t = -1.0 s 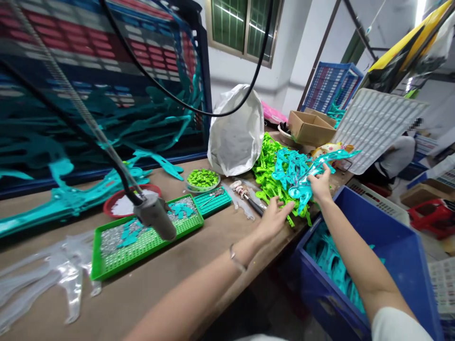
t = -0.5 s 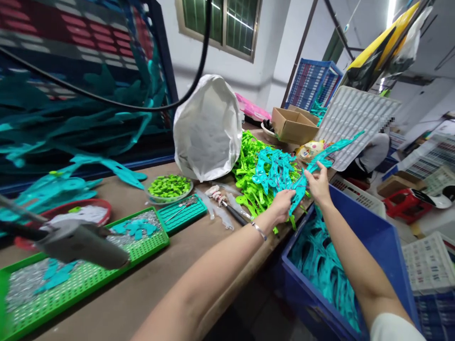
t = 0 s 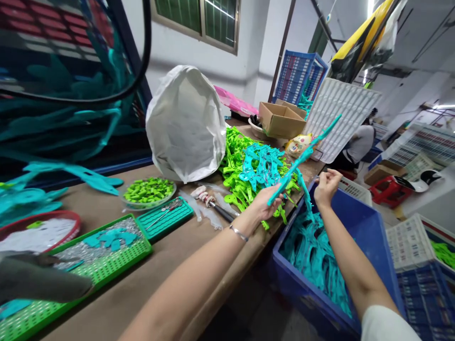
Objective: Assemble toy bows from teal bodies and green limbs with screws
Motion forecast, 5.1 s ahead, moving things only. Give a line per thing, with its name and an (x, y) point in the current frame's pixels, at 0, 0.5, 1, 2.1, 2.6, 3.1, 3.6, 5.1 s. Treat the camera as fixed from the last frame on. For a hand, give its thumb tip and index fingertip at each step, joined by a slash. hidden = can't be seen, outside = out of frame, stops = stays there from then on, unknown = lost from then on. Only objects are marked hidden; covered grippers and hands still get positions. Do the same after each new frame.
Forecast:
teal toy bow body: (302, 159) (293, 133) (231, 213) outside outside outside outside outside
thin red and blue wire: hidden hidden (203, 227) outside outside outside outside outside
teal plastic bow shell: (305, 192) (298, 180) hidden hidden hidden (273, 193) stops
left hand: (280, 186)/(284, 190) (253, 182)/(255, 179) (107, 330)/(129, 293) outside outside outside outside outside
right hand: (316, 176)/(321, 170) (295, 193)/(299, 187) (306, 163)/(285, 162) (147, 326)/(144, 320) (169, 256)/(170, 256) (186, 209)/(179, 207) (183, 208)/(178, 210) (138, 300)/(136, 302)

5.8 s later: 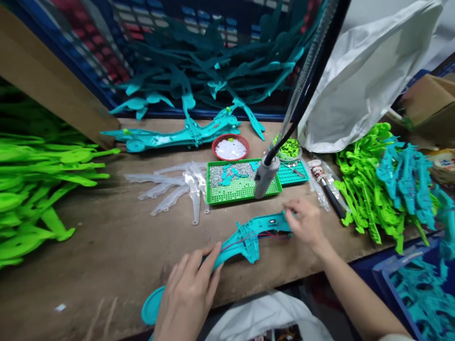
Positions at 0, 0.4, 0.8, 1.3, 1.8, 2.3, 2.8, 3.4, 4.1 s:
thin red and blue wire: (246, 238) (244, 238) (244, 241) (246, 241) (241, 239) (239, 239) (238, 235) (204, 250) (195, 247)
left hand: (217, 264)/(221, 243) (214, 266)/(219, 245) (216, 267)/(219, 246) (216, 269)/(220, 250) (214, 263)/(219, 245) (212, 255)/(215, 239) (213, 254)/(216, 235) (197, 287)/(154, 261) (192, 286)/(136, 264)
right hand: (289, 206)/(283, 204) (298, 165)/(297, 165) (299, 169)/(299, 169) (273, 223)/(270, 222) (267, 228)/(263, 226) (290, 242)/(286, 241) (283, 247)/(274, 242) (222, 245)/(224, 244) (214, 244)/(217, 245)

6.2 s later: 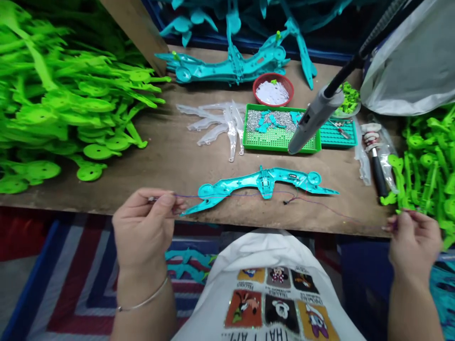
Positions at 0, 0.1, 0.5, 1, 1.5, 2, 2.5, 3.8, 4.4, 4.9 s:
thin red and blue wire: (277, 194) (278, 195) (293, 209) (276, 206) (262, 186) (272, 181) (271, 181) (267, 179) stops
left hand: (177, 195)/(168, 196) (183, 195)/(173, 197) (211, 219)/(205, 217) (268, 208)/(267, 206) (258, 186)/(254, 200) (251, 191)/(255, 199) (255, 196)/(258, 200) (253, 186)/(253, 186) (240, 188)/(245, 188) (241, 193)/(246, 193)

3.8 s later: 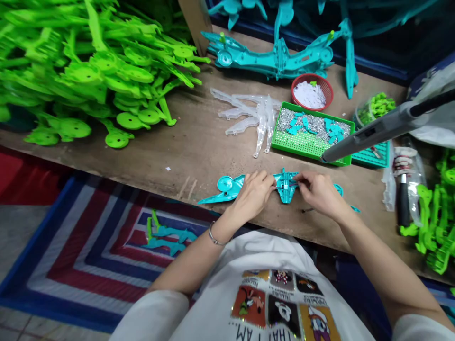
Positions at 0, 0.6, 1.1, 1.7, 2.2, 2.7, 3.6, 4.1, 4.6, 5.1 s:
teal toy bow body: (285, 185) (285, 185) (287, 189) (286, 191) (287, 193) (288, 194) (288, 193) (290, 191) (312, 191) (311, 193)
thin red and blue wire: (290, 183) (289, 185) (289, 186) (289, 188) (289, 190) (289, 191) (288, 192) (287, 189) (303, 187) (268, 178)
left hand: (275, 187)/(274, 187) (263, 187)/(268, 188) (263, 192)/(268, 193) (263, 195)/(268, 194) (263, 199)/(269, 197) (263, 199)/(269, 197) (205, 181)/(202, 179) (216, 180)/(215, 179) (242, 190)/(234, 181) (247, 186)/(235, 167)
right hand: (301, 184)/(292, 182) (299, 182)/(295, 173) (293, 188)/(295, 181) (293, 191)/(296, 184) (294, 195)/(296, 187) (296, 194)/(293, 185) (309, 206)/(312, 205) (310, 203)/(310, 203) (307, 203)/(310, 191) (249, 179)/(252, 183)

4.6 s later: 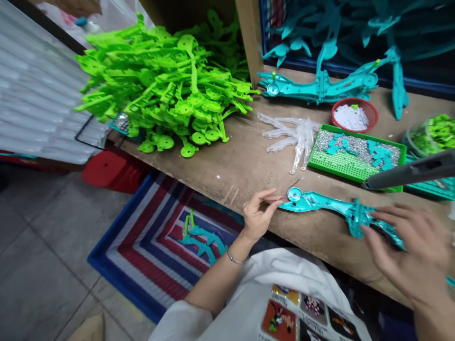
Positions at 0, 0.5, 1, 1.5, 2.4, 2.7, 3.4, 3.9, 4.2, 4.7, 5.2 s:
teal toy bow body: (355, 214) (356, 216) (360, 220) (363, 219) (364, 221) (365, 220) (366, 224) (361, 226) stops
thin red and blue wire: (345, 208) (309, 195) (327, 208) (320, 211) (317, 211) (318, 210) (320, 210) (319, 203) (316, 207) stops
green bow limb with round end: hidden hidden hidden (174, 71) (264, 141) stops
green bow limb with round end: hidden hidden hidden hidden (232, 82) (240, 110) (268, 169) (272, 184) (273, 185) (273, 191) (275, 198)
left hand: (280, 203)/(274, 193) (286, 200)/(280, 181) (245, 149)/(247, 146) (194, 78)/(188, 70) (244, 98)/(251, 96) (251, 127)/(257, 124) (262, 185)/(258, 174) (267, 191)/(264, 184) (277, 191)/(271, 192) (286, 190)/(273, 192) (286, 214)/(276, 192)
right hand: (349, 226)/(353, 213) (290, 193)/(290, 197) (315, 206)/(316, 204) (310, 207)/(310, 205) (308, 208)/(308, 206) (308, 208)/(308, 206) (310, 205)/(310, 205) (311, 199)/(311, 200) (310, 203)/(310, 203) stops

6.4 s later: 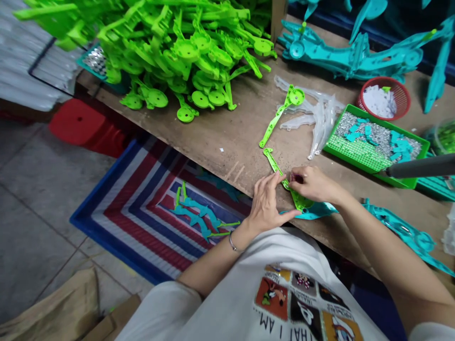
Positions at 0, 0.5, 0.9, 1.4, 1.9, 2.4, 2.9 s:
thin red and blue wire: (293, 180) (296, 184) (301, 185) (300, 194) hidden hidden hidden
left hand: (300, 213)/(281, 173) (289, 187)/(281, 175) (295, 185)/(286, 182) (293, 189)/(287, 180) (291, 189)/(284, 179) (290, 188)/(282, 173) (287, 177)/(280, 167)
right hand: (292, 182)/(293, 187) (291, 186)/(292, 190) (298, 188)/(296, 187) (299, 192)/(289, 185) (290, 189)/(279, 178) (290, 175)/(279, 170) (284, 174)/(275, 170)

